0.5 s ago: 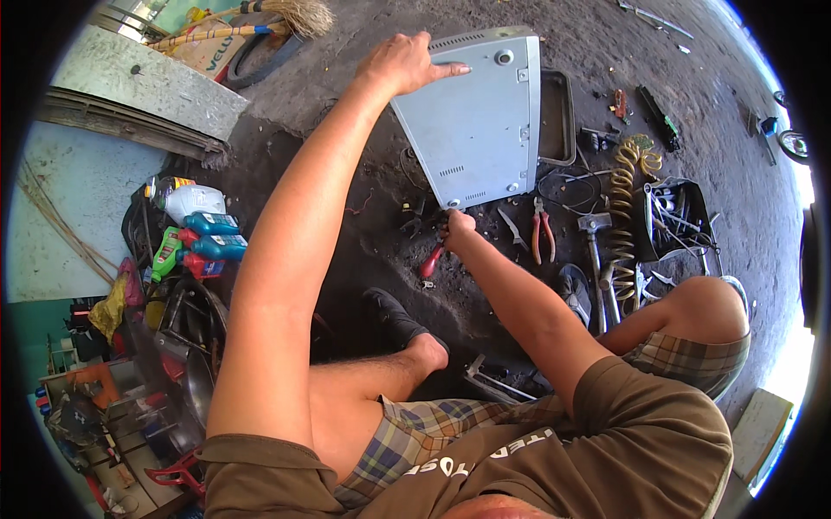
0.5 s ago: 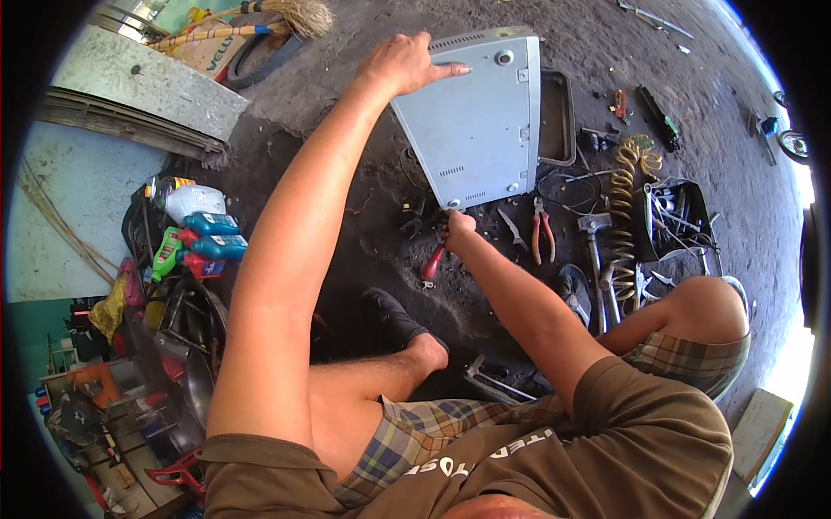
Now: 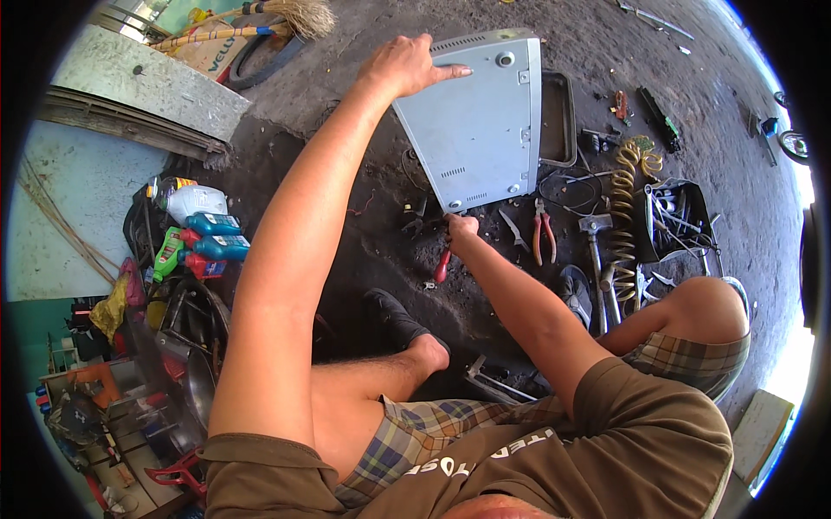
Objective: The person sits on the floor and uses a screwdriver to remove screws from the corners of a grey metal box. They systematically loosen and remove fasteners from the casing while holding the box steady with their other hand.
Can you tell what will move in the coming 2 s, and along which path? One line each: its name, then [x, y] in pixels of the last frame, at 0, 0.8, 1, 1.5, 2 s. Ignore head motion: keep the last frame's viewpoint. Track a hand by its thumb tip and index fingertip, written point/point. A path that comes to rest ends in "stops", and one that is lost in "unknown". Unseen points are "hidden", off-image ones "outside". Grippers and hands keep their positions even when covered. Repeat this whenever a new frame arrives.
grey metal box: [475, 126] [472, 126] [470, 128] [480, 134] [487, 152]
red-handled screwdriver: [444, 259] [558, 178] [595, 154] [639, 127] [594, 180]
left hand: [468, 79]/[421, 48] [438, 19]/[443, 48] [419, 5]/[448, 44] [468, 103]/[442, 69] [484, 156]/[461, 94]
right hand: [443, 213]/[449, 221] [570, 124]/[572, 138] [576, 93]/[585, 107] [587, 69]/[593, 75] [531, 166]/[527, 119]

